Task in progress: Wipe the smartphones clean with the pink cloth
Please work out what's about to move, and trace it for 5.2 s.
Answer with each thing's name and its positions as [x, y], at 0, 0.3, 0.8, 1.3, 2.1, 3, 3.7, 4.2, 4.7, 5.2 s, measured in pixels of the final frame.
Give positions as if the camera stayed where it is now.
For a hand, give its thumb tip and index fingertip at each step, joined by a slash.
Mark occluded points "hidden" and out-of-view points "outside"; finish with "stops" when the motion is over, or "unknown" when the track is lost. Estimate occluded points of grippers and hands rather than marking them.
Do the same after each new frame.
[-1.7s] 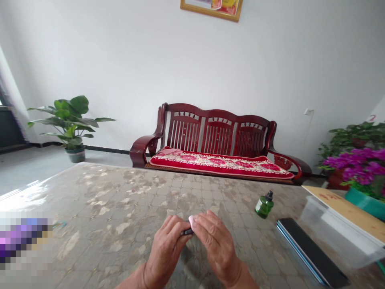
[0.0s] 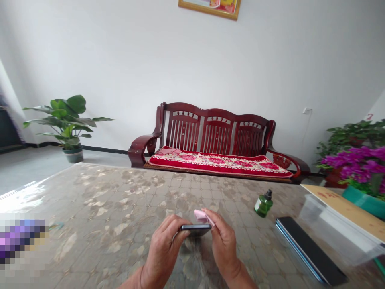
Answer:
pink cloth: [203, 215] [204, 215] [207, 220] [202, 216] [196, 229] [203, 220] [207, 218] [200, 222] [197, 223] [200, 220]
left hand: [190, 228]/[192, 231] [183, 219]/[185, 221] [183, 221]/[185, 223] [188, 226]/[188, 224] [189, 230]/[192, 231] [187, 228]/[188, 228] stops
right hand: [211, 223]/[204, 213] [210, 223]/[205, 211] [206, 227]/[203, 211] [207, 221]/[199, 208] [199, 231]/[189, 223] [209, 223]/[201, 214] [212, 221]/[205, 211] [207, 226]/[198, 217] [204, 228]/[195, 218] [206, 226]/[197, 215]

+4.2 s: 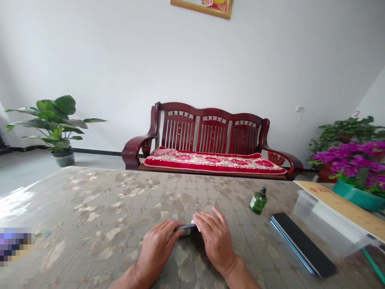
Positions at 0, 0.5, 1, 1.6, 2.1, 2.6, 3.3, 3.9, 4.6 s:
black smartphone: [191, 230] [191, 229] [190, 229] [190, 227] [191, 226] [189, 230] [183, 223] [186, 237] [185, 238]
pink cloth: [195, 222] [192, 224] [194, 220] [198, 218] [205, 217] [193, 224] [211, 212] [206, 221] [194, 230]
left hand: [182, 228]/[184, 229] [184, 228]/[185, 229] [182, 227]/[183, 228] [179, 225]/[181, 224] [181, 225]/[182, 224] [184, 230]/[183, 230] [176, 218]/[178, 218] [184, 223]/[186, 218] [181, 231]/[183, 215]
right hand: [202, 226]/[193, 218] [199, 228]/[189, 218] [201, 226]/[191, 215] [205, 224]/[196, 213] [208, 220]/[201, 212] [199, 228]/[190, 219] [215, 212]/[211, 205] [207, 215]/[203, 209] [194, 227]/[188, 222]

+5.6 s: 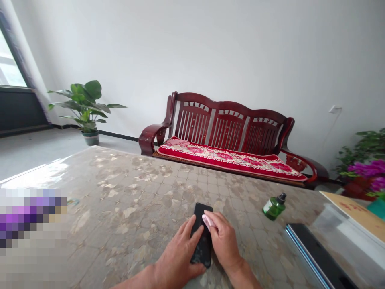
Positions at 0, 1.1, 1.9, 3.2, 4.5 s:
black smartphone: [202, 234] [202, 229] [200, 229] [202, 229] [205, 226]
pink cloth: [208, 221] [206, 221] [198, 209] [203, 218] [209, 227]
left hand: [195, 271]/[203, 227] [207, 264]/[204, 243] [207, 260]/[205, 241] [208, 263]/[205, 242] [203, 258]/[204, 240]
right hand: [211, 220]/[203, 213] [211, 235]/[197, 219] [207, 220]/[194, 207] [209, 227]/[196, 214] [217, 236]/[202, 224]

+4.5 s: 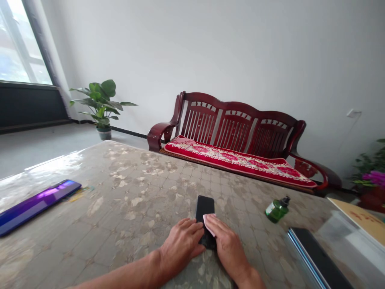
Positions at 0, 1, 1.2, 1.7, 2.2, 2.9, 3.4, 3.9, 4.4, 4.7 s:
black smartphone: [206, 222] [216, 208] [219, 215] [218, 207] [215, 205] [215, 208] [215, 211] [220, 220] [221, 221] [221, 224]
pink cloth: [209, 222] [236, 210] [241, 209] [238, 208] [225, 209] [219, 208] [224, 208] [221, 208] [223, 217] [220, 199]
left hand: [203, 251]/[204, 234] [228, 230]/[225, 230] [215, 220]/[220, 203] [210, 212]/[211, 197] [202, 209]/[208, 196] [203, 216]/[206, 205] [206, 230]/[205, 215] [214, 242]/[218, 235] stops
right hand: [217, 231]/[203, 219] [240, 214]/[236, 205] [244, 210]/[240, 203] [242, 211]/[237, 202] [227, 217]/[218, 204] [222, 217]/[213, 203] [225, 215]/[217, 203] [223, 215]/[216, 203] [224, 228]/[216, 212] [220, 206]/[211, 196]

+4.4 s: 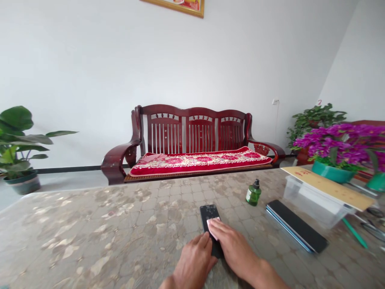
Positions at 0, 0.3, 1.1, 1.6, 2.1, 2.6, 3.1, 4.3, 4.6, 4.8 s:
black smartphone: [212, 230] [213, 233] [213, 249] [213, 262] [206, 241] [204, 236] stops
pink cloth: [213, 226] [205, 208] [211, 223] [211, 248] [197, 217] [197, 211] [196, 216] [200, 218] [200, 213] [207, 228]
right hand: [217, 237]/[205, 223] [207, 214]/[196, 209] [214, 234]/[202, 224] [216, 259]/[201, 244] [203, 225]/[192, 216] [201, 221]/[191, 211] [201, 225]/[191, 217] [204, 228]/[192, 218] [205, 224]/[194, 213] [212, 239]/[200, 226]

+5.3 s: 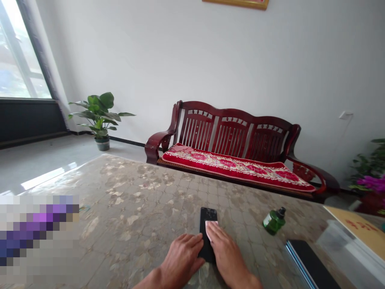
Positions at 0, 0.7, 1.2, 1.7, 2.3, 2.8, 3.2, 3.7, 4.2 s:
black smartphone: [208, 234] [209, 234] [208, 234] [207, 234] [197, 222] [194, 218] [195, 215] [191, 218] [197, 225]
pink cloth: [211, 227] [211, 230] [206, 227] [216, 231] [207, 221] [200, 207] [190, 214] [208, 206] [204, 205]
left hand: [201, 261]/[205, 249] [202, 262]/[206, 251] [202, 263]/[206, 248] [208, 279]/[208, 237] [190, 240]/[197, 225] [184, 232]/[191, 225] [182, 230]/[190, 224] [182, 225]/[187, 213] [185, 247]/[195, 220]
right hand: [213, 240]/[205, 224] [214, 241]/[205, 226] [208, 238]/[199, 223] [218, 232]/[213, 223] [215, 222]/[207, 216] [208, 220]/[198, 206] [196, 229]/[184, 214] [210, 208]/[204, 199] [209, 215]/[199, 201]

